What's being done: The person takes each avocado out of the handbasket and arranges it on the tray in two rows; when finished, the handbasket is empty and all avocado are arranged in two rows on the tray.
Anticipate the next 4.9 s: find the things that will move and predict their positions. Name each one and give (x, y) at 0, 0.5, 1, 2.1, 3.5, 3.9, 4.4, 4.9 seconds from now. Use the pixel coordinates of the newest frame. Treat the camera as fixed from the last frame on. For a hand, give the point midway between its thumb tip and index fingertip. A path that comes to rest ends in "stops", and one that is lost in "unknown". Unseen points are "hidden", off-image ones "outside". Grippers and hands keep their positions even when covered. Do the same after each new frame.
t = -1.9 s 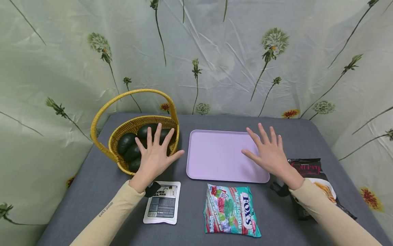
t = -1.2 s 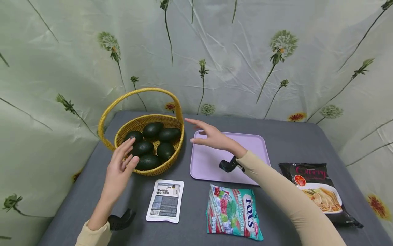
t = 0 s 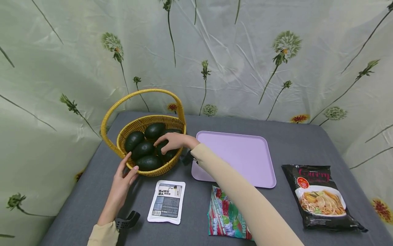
dark green avocado: (168, 151) (182, 137) (209, 134) (211, 141) (208, 140) stops
dark green avocado: (173, 133) (173, 133) (173, 133) (173, 133) (173, 133) (173, 133) (167, 138) (165, 139)
right hand: (156, 149) (176, 133) (207, 127) (207, 135) (205, 126) (179, 126) (159, 129) (157, 139)

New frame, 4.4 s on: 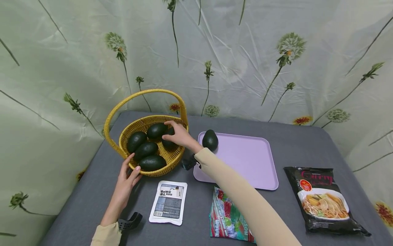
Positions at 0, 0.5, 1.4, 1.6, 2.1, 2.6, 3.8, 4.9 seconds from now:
dark green avocado: (171, 139) (168, 139) (212, 132) (231, 136) (238, 144) stops
right hand: (161, 130) (159, 139) (209, 129) (229, 132) (236, 141) (235, 142) (169, 140) (145, 161)

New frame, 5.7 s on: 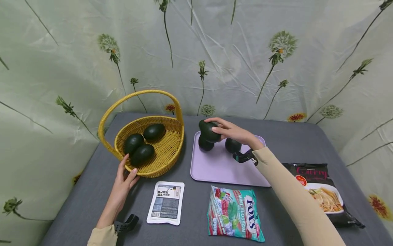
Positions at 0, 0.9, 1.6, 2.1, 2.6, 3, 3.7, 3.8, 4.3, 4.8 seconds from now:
dark green avocado: (210, 131) (259, 147) stops
right hand: (208, 125) (254, 142) (256, 143) (255, 143) (258, 143) (259, 143) (243, 132) (232, 131) (163, 138) (140, 153)

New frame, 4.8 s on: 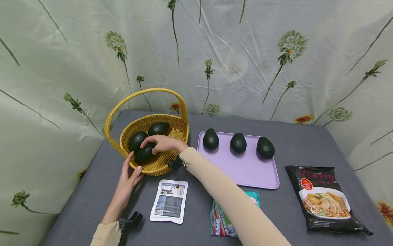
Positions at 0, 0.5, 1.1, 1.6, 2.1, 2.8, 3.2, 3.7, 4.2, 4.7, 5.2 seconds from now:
dark green avocado: (146, 153) (148, 157) (167, 142) (210, 143) (208, 164) stops
right hand: (145, 151) (144, 159) (161, 142) (205, 140) (204, 159) (204, 161) (207, 159) (197, 140) (160, 127) (152, 127) (152, 131)

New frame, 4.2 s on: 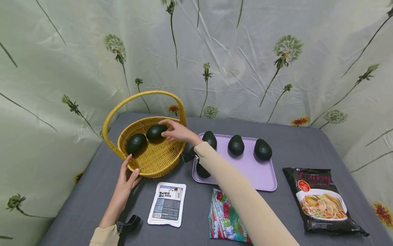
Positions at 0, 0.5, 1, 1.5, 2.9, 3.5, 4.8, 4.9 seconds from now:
dark green avocado: (157, 133) (155, 134) (158, 136) (187, 131) (237, 172) stops
right hand: (158, 129) (151, 129) (150, 133) (183, 127) (234, 168) (232, 153) (137, 139) (134, 140)

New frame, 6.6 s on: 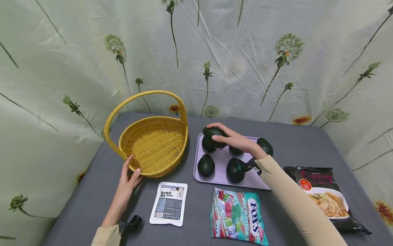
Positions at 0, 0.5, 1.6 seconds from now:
dark green avocado: (215, 137) (265, 155) (269, 174)
right hand: (208, 132) (261, 151) (265, 170)

